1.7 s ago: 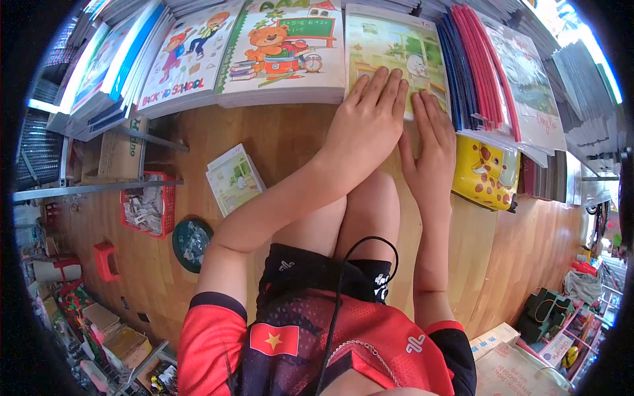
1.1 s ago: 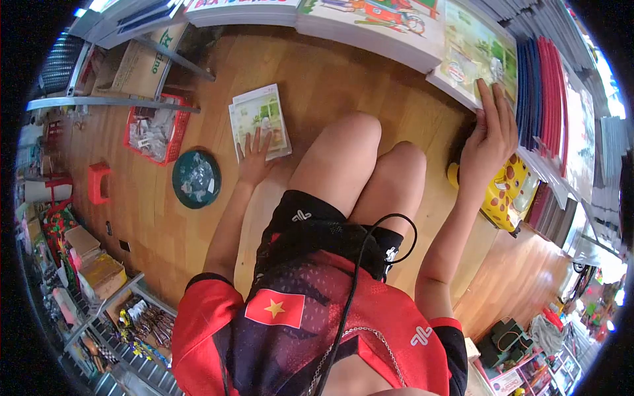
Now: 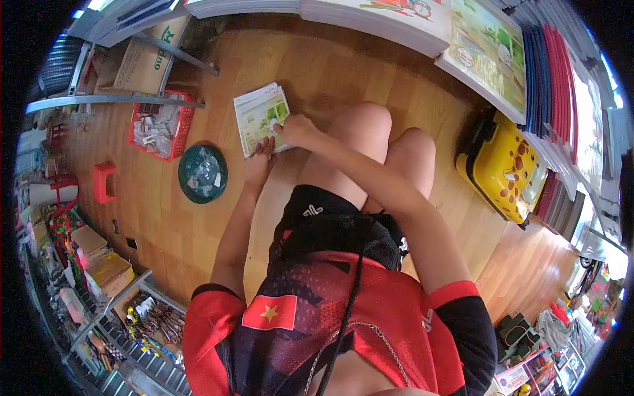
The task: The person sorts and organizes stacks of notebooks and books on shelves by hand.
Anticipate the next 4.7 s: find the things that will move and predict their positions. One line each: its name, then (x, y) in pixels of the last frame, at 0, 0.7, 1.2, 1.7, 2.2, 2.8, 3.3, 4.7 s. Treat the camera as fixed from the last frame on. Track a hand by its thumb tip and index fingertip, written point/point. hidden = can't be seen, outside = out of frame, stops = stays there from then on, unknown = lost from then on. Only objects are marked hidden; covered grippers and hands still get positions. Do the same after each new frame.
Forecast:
green illustrated notebook pack: (262, 121) (254, 118) (343, 50) (503, 96) (508, 87) (489, 56) stops
green illustrated notebook pack: hidden hidden hidden (278, 127) (278, 127) (278, 127) (262, 116) (87, 147)
left hand: (273, 158)/(271, 138) (234, 154)/(240, 147) (258, 123)/(260, 91) (493, 125)/(496, 74) (492, 90)/(495, 45) (273, 114)/(264, 102) (277, 154)/(267, 127) (106, 224)/(86, 223)
right hand: (274, 130)/(287, 127) (281, 124)/(276, 122) (433, 133)/(429, 104) (529, 133)/(507, 116) (532, 163)/(534, 151) (490, 85)/(496, 64) (482, 86)/(489, 65) (486, 89)/(491, 75)

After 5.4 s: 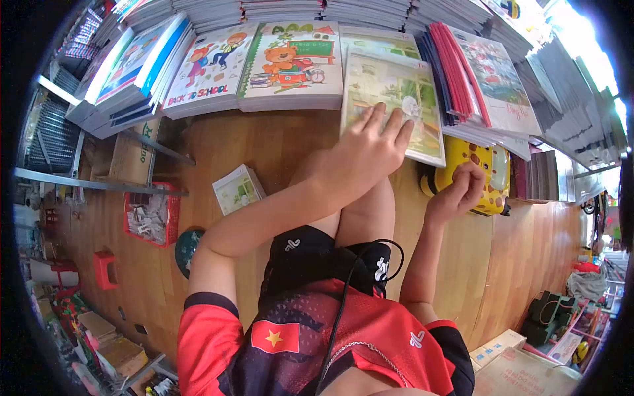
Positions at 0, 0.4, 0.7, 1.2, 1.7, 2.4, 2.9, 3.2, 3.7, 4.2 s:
green illustrated notebook pack: (391, 104) (389, 68) (384, 70) (384, 70) (384, 70) (384, 70) (384, 70) (384, 70) (384, 70) hidden
green illustrated notebook pack: (238, 191) (238, 191) (238, 191) (238, 191) (240, 192) (233, 199) (236, 240) (302, 213) (485, 39) (374, 66)
left hand: (385, 138)/(409, 119) (391, 115)/(401, 77) (310, 122)/(320, 96) (253, 228)/(244, 208) (257, 225)/(251, 211) (216, 223)/(215, 218) (244, 214)/(245, 205) (308, 218)/(293, 169) (285, 114)/(280, 86) (272, 110)/(278, 85)
right hand: (465, 168)/(462, 166) (421, 127)/(419, 113) (366, 109)/(379, 78) (365, 109)/(375, 83) (364, 108)/(375, 82) (364, 110)/(376, 82) (310, 226)/(312, 129) (354, 215)/(334, 181) (561, 112)/(555, 103) (419, 105)/(396, 79)

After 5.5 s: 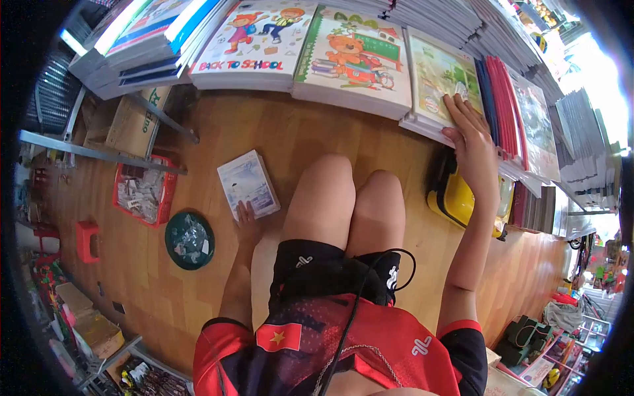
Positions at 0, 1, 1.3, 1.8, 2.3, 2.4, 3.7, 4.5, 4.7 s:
blue illustrated notebook pack: (247, 185) (247, 187) (241, 185) (264, 203) (382, 156) (421, 131) (448, 86) stops
blue illustrated notebook pack: hidden hidden (255, 193) (255, 193) (255, 193) (255, 193) (255, 193) (241, 193) (241, 195)
left hand: (254, 221)/(248, 203) (253, 220)/(253, 202) (225, 212)/(222, 203) (249, 239)/(248, 222) (333, 256)/(335, 206) (376, 201)/(388, 164) (269, 192)/(268, 182) (228, 213)/(230, 212) (226, 217)/(229, 215)
right hand: (450, 129)/(450, 97) (448, 126)/(447, 97) (454, 126)/(456, 101) (272, 201)/(269, 175) (447, 164)/(433, 114) (474, 143)/(463, 116) (433, 125)/(445, 98) (443, 124)/(451, 102) (325, 169)/(323, 160)

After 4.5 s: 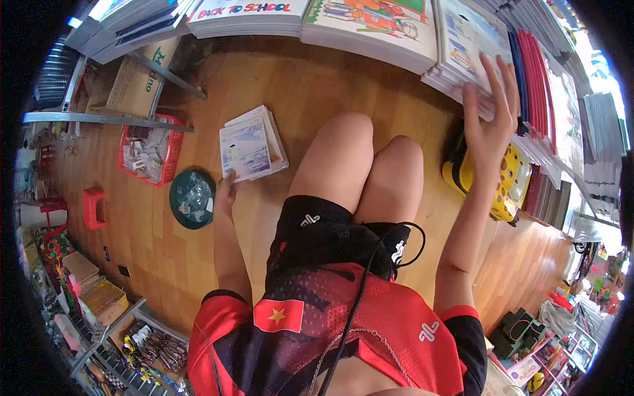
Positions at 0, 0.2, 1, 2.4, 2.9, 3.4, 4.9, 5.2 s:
blue illustrated notebook pack: (245, 148) (244, 150) (223, 129) (482, 45) (482, 45) (482, 45) hidden hidden
orange illustrated notebook pack: hidden hidden hidden (260, 137) (260, 137) (257, 138) (488, 57) (481, 64)
left hand: (233, 170)/(235, 169) (231, 174)/(234, 172) (208, 213)/(211, 173) (437, 53)/(427, 24) (247, 166)/(234, 162) (252, 169)/(238, 167) (419, 111)/(394, 68) (478, 110)/(487, 75)
right hand: (472, 84)/(482, 62) (335, 122)/(334, 112) (306, 174)/(290, 142) (472, 79)/(487, 58) (470, 78)/(484, 56) (470, 79)/(482, 56) (500, 154)/(486, 124) (521, 126)/(520, 106)

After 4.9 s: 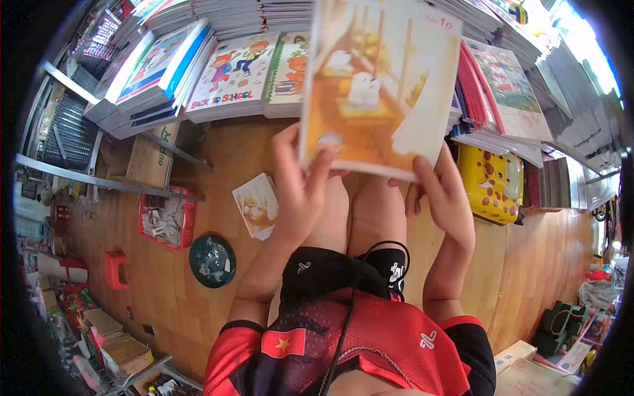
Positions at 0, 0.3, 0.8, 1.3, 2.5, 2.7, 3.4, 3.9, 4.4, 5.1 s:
orange illustrated notebook pack: (381, 84) (399, 88) (407, 65) (404, 63) (404, 63) (404, 63) (404, 63) hidden hidden hidden
orange illustrated notebook pack: (257, 205) (257, 205) (257, 205) (257, 205) (237, 201) (226, 188) (406, 93) (410, 67) stops
left hand: (329, 149)/(313, 125) (396, 129)/(394, 98) (410, 99)/(414, 83) (254, 207)/(247, 204) (208, 242)/(201, 237) (195, 243)/(182, 226) (396, 125)/(379, 82) (412, 112)/(415, 88) (418, 102)/(411, 75) (248, 222)/(234, 223)
right hand: (422, 156)/(410, 137) (444, 124)/(446, 107) (413, 106)/(430, 82) (398, 98)/(411, 79) (398, 101)/(409, 77) (418, 109)/(427, 80) (442, 118)/(447, 99) (421, 118)/(433, 95) (415, 121)/(434, 91) (392, 102)/(411, 82)

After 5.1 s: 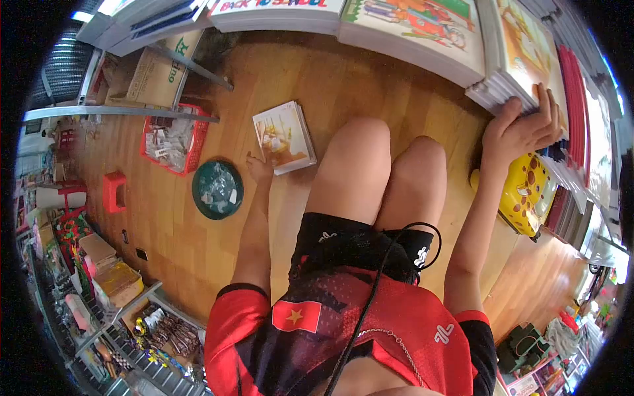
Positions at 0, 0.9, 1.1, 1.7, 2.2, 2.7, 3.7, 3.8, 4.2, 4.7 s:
orange illustrated notebook pack: (281, 137) (265, 138) (257, 133) (408, 196) (567, 101) (538, 58) (532, 48) stops
orange illustrated notebook pack: hidden (289, 153) (289, 153) (289, 153) (289, 153) (289, 153) (283, 135) (281, 137) (261, 143) (209, 145)
left hand: (266, 155)/(250, 153) (258, 158)/(250, 157) (247, 164)/(242, 160) (271, 272)/(230, 200) (466, 144)/(486, 77) (419, 84)/(443, 51) (278, 161)/(263, 161) (274, 161)/(261, 161) (259, 160)/(246, 153) (182, 255)/(166, 186)
right hand: (514, 94)/(541, 85) (512, 95)/(540, 85) (514, 101)/(546, 91) (331, 278)/(323, 235) (579, 197)/(605, 149) (538, 106)/(542, 63) (509, 80)/(529, 52) (509, 81)/(528, 53) (527, 87)/(552, 56) (283, 179)/(223, 163)

